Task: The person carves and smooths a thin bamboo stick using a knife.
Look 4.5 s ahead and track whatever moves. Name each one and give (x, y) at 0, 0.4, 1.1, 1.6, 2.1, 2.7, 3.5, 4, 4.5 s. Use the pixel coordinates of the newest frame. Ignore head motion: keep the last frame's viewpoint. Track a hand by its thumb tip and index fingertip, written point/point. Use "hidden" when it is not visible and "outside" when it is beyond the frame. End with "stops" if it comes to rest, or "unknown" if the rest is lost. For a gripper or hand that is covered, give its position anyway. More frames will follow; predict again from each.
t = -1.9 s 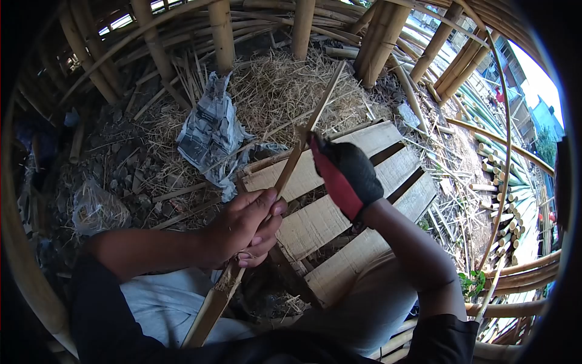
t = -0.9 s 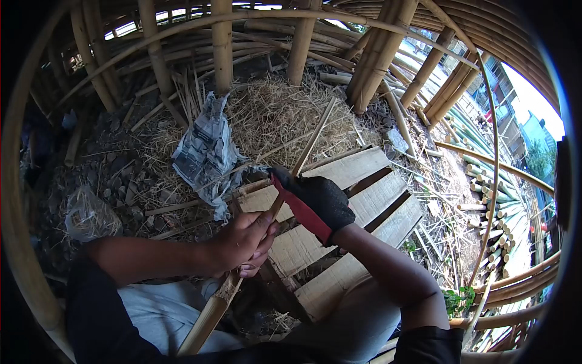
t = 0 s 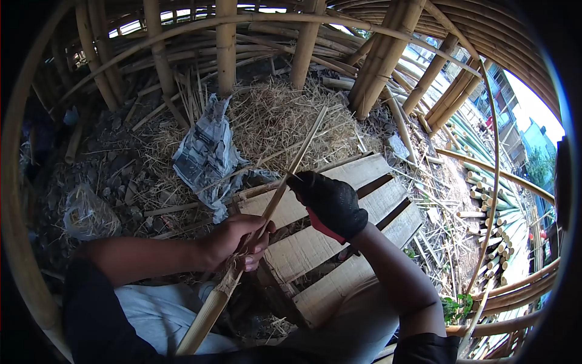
thin tapered bamboo stick: (263, 221) (252, 224) (247, 214) (263, 218) (251, 208) (256, 203) (273, 206) (258, 209) (282, 229)
small carving knife: (292, 176) (264, 207) (268, 171) (350, 147) (270, 184) (276, 159) (308, 127) (295, 130) hidden
left hand: (262, 213)/(270, 233) (255, 216)/(257, 240) (255, 191)/(255, 217) (267, 205)/(268, 231) (255, 197)/(254, 224) (257, 190)/(260, 217) (276, 189)/(278, 221) (273, 176)/(274, 199) (280, 226)/(279, 249)
right hand: (304, 195)/(292, 181) (282, 216)/(280, 209) (281, 177)/(281, 174) (355, 152)/(356, 152) (289, 190)/(288, 185) (291, 163)/(294, 164) (317, 142)/(323, 137) (307, 137)/(309, 135) (384, 109)/(385, 112)

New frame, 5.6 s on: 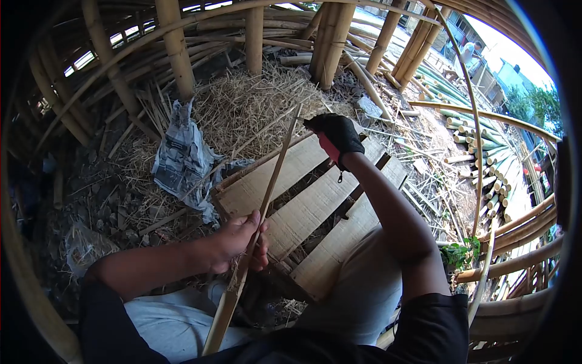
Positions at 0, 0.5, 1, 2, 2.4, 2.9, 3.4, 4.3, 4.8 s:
thin tapered bamboo stick: (260, 218) (254, 212) (246, 208) (262, 241) (259, 242) stops
small carving knife: (304, 120) (285, 137) (273, 119) (297, 140) (296, 141) (295, 143) (294, 149) (287, 156) (268, 196)
left hand: (261, 212)/(267, 232) (252, 207)/(255, 227) (244, 199)/(249, 223) (257, 241)/(256, 258) stops
right hand: (316, 124)/(308, 123) (297, 141)/(292, 135) (285, 124)/(287, 123) (297, 140)/(310, 149) (297, 143)/(309, 151) (299, 146)/(307, 154) (297, 151)/(310, 166) (289, 158)/(307, 173) (269, 199)/(298, 203)

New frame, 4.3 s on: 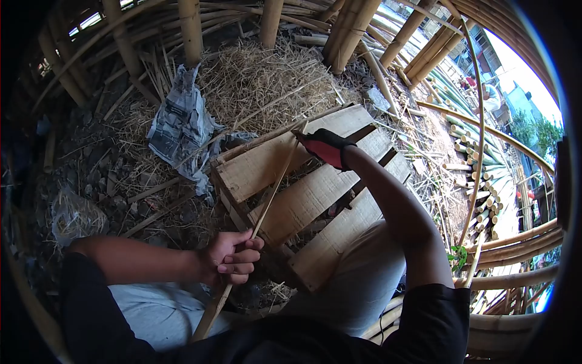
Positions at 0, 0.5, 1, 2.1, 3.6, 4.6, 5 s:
thin tapered bamboo stick: (256, 229) (259, 226) (255, 220) (244, 208) (245, 204) (253, 197) (250, 204)
small carving knife: (298, 135) (276, 175) (303, 100) (270, 145) (288, 102) (315, 83) (313, 92)
left hand: (252, 230)/(249, 247) (252, 229)/(248, 247) (254, 213)/(255, 237) (247, 199)/(248, 219) (250, 198)/(251, 217) (256, 198)/(256, 219) (253, 203)/(253, 222)
right hand: (300, 137)/(316, 155) (277, 179)/(306, 187) (313, 120)/(305, 115) (284, 155)/(276, 146) (288, 118)/(288, 107) (310, 92)/(315, 101) (312, 102)/(308, 104)

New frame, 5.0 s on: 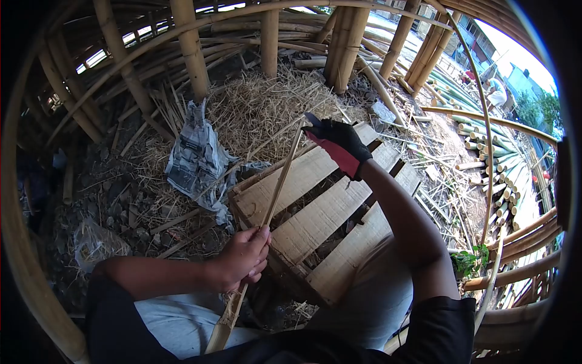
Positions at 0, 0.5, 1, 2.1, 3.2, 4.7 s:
thin tapered bamboo stick: (265, 227) (259, 223) (255, 220) (261, 221) (264, 226) (268, 224)
small carving knife: (313, 119) (282, 158) (284, 136) (286, 152) (304, 128) (315, 117)
left hand: (267, 227)/(269, 243) (258, 218)/(259, 240) (256, 214)/(257, 235) (261, 218)/(260, 238) (267, 203)/(277, 220) (274, 203)/(275, 227)
right hand: (313, 129)/(310, 131) (294, 160)/(289, 155) (295, 138)/(296, 140) (299, 158)/(294, 152) (319, 140)/(312, 135) (325, 129)/(320, 131)

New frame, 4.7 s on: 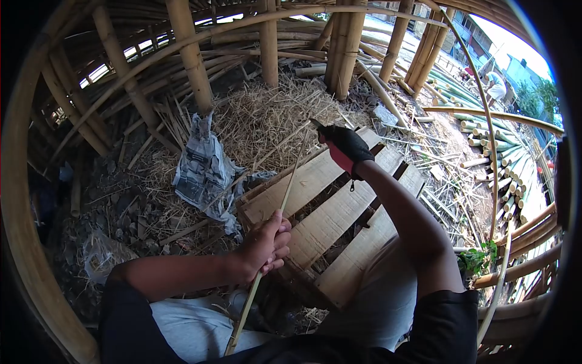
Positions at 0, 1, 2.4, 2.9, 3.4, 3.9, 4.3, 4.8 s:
thin tapered bamboo stick: (275, 230) (277, 242) (266, 232) (257, 230) (257, 231) (256, 235) (254, 234) (254, 229)
small carving knife: (316, 125) (297, 171) (304, 144) (293, 173) (285, 208) (290, 213) (292, 201) (300, 163)
left hand: (280, 210)/(282, 233) (281, 231)/(282, 251) (271, 219)/(273, 238) (273, 203)/(278, 224) (276, 206)/(285, 224) (281, 213)/(285, 229) (281, 217)/(272, 228) (267, 204)/(276, 212)
right hand: (326, 136)/(322, 138) (297, 170)/(313, 183) (308, 150)/(325, 168) (300, 162)/(312, 188) (283, 202)/(306, 220) (290, 215)/(315, 212) (300, 203)/(321, 204) (306, 168)/(311, 181)

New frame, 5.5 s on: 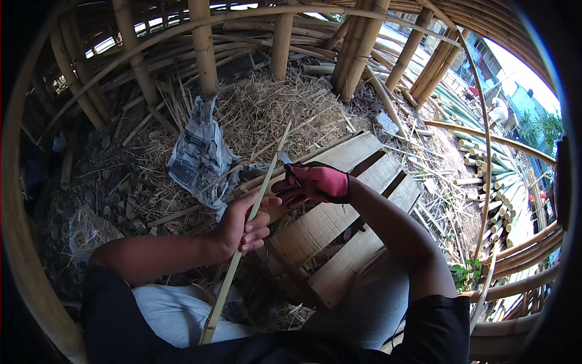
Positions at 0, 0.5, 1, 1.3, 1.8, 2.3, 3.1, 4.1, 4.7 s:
thin tapered bamboo stick: (249, 220) (256, 225) (291, 226) (323, 226) (326, 216) (301, 211) (300, 223) (287, 237) (286, 240)
small carving knife: (286, 160) (277, 148) (316, 131) (359, 107) (357, 110) (331, 128) (329, 137) (312, 150) (303, 163)
left hand: (257, 194)/(279, 206) (266, 198)/(286, 215) (295, 220)/(308, 236) (308, 253)/(315, 261) (318, 263)/(310, 259) (294, 237)/(293, 244) (280, 239)/(302, 261) (286, 255)/(276, 276) (286, 255)/(274, 282)
right hand: (296, 162)/(291, 180) (287, 161)/(279, 147) (322, 147)/(313, 134) (360, 118)/(355, 120) (362, 122)/(355, 120) (340, 140)/(336, 136) (341, 143)/(335, 138) (313, 148)/(325, 162) (305, 163)/(319, 174)

